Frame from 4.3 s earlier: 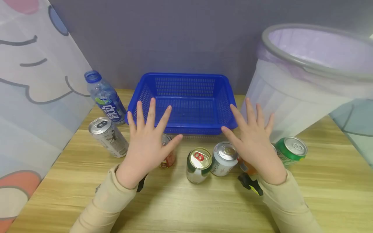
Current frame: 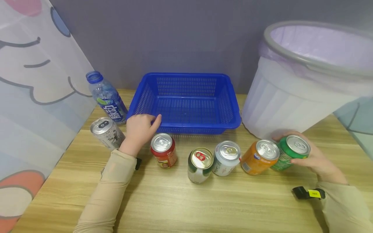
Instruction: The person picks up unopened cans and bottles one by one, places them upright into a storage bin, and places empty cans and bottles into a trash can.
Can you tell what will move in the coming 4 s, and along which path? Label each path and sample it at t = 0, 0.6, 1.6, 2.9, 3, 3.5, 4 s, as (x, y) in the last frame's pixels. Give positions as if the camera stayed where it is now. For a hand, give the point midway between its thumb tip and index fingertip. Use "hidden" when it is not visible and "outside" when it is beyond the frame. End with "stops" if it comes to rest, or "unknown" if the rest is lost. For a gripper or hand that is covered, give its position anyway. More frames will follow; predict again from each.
green Sprite can: (290, 152) (289, 150) (292, 150) (312, 139) (313, 138) (313, 132) (286, 119)
right hand: (289, 151) (287, 147) (290, 144) (310, 131) (310, 130) (309, 123) (279, 112)

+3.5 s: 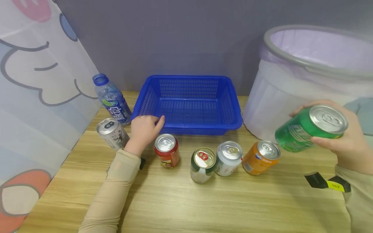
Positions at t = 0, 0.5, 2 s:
green Sprite can: (309, 129) (283, 117) (227, 83)
right hand: (309, 123) (279, 113) (225, 69)

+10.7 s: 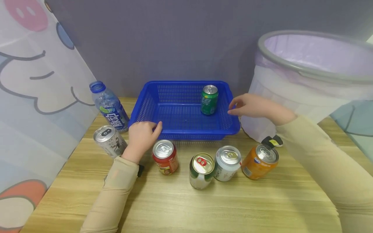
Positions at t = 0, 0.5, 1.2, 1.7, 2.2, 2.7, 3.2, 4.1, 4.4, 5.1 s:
right hand: (231, 112) (237, 115) (252, 124) (262, 133) (262, 135) (264, 144) (266, 148) (263, 160) (262, 162) (259, 164)

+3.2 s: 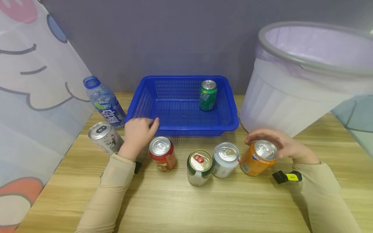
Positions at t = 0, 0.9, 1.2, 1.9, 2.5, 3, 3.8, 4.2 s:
right hand: (266, 145) (262, 157) (261, 159) stops

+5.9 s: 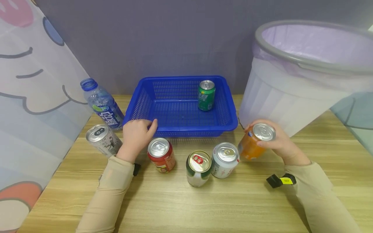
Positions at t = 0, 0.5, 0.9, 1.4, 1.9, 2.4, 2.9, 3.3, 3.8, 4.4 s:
orange Fanta can: (256, 142) (255, 139) (255, 137) (255, 136) (256, 132) (259, 125) (258, 119) (252, 116) (245, 111) (236, 105)
right hand: (255, 137) (253, 134) (253, 133) (253, 132) (255, 127) (259, 120) (256, 114) (251, 111) (243, 103) (240, 90)

